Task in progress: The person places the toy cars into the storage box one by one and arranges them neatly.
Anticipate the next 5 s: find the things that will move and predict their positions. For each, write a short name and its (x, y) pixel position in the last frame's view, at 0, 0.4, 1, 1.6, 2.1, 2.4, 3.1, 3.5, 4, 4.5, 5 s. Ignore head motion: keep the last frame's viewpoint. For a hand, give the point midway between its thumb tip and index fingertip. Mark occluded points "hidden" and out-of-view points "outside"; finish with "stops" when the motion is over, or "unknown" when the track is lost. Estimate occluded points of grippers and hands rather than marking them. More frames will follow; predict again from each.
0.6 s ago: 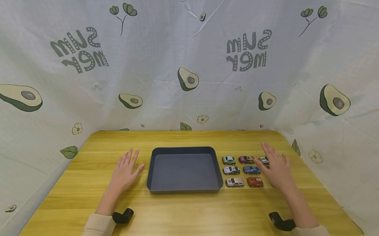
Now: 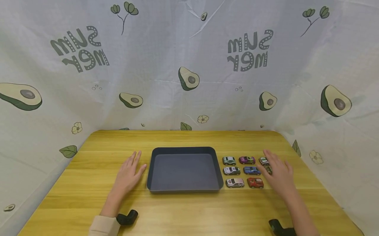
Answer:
left hand: (149, 159) (152, 159) (154, 159) (157, 158) (160, 161) (160, 161) (160, 164) (161, 165) unknown
right hand: (269, 157) (270, 162) (276, 168) (278, 176) (275, 180) (277, 180) (279, 182) stops

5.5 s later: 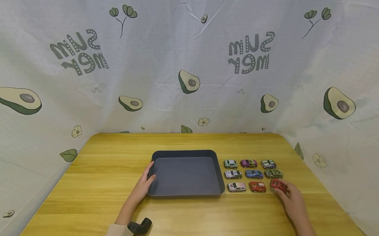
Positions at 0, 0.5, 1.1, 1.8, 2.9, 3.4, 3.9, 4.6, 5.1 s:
red toy car: (279, 186) (275, 183) (267, 182) (255, 181) (230, 176) (220, 176) (208, 175) (193, 179) (183, 183)
right hand: (284, 185) (282, 184) (275, 183) (261, 181) (237, 178) (226, 177) (214, 176) (197, 181) (187, 185)

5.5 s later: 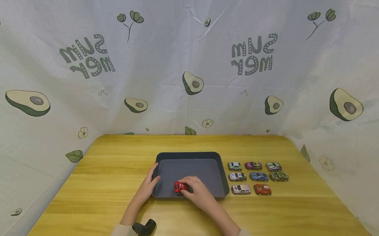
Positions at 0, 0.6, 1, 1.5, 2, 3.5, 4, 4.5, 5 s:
right hand: (186, 189) (179, 190) (180, 191) (180, 191) (181, 188) (218, 179) (237, 177) (261, 173) (279, 171)

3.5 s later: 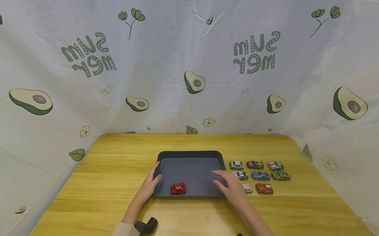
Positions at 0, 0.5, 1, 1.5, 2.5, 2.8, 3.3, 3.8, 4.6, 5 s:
green camouflage toy car: (281, 176) (281, 176) (281, 176) (281, 176) (281, 176) (281, 175) (282, 176) (281, 173) (265, 167) (255, 166)
right hand: (220, 178) (239, 176) (263, 173) (281, 171) (286, 173) (287, 174) (290, 177) (288, 173) (271, 168) (262, 167)

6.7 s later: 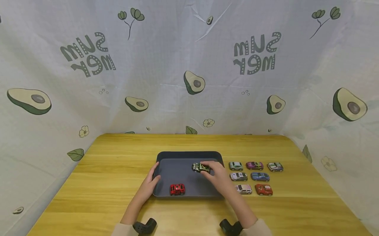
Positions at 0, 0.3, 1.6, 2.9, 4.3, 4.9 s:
green camouflage toy car: (201, 168) (192, 169) (177, 177) stops
right hand: (207, 169) (198, 170) (182, 177) (200, 169) (255, 167) (273, 165)

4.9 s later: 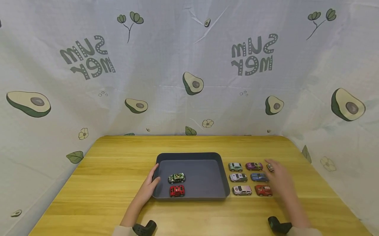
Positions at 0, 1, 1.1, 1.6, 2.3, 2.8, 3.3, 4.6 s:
white toy car with green and black stripes: (271, 168) (272, 166) (272, 166) (273, 167) (273, 167) (267, 165) (254, 167) (220, 165)
right hand: (272, 166) (280, 166) (281, 166) (281, 167) (279, 166) (273, 166) (263, 167) (226, 166)

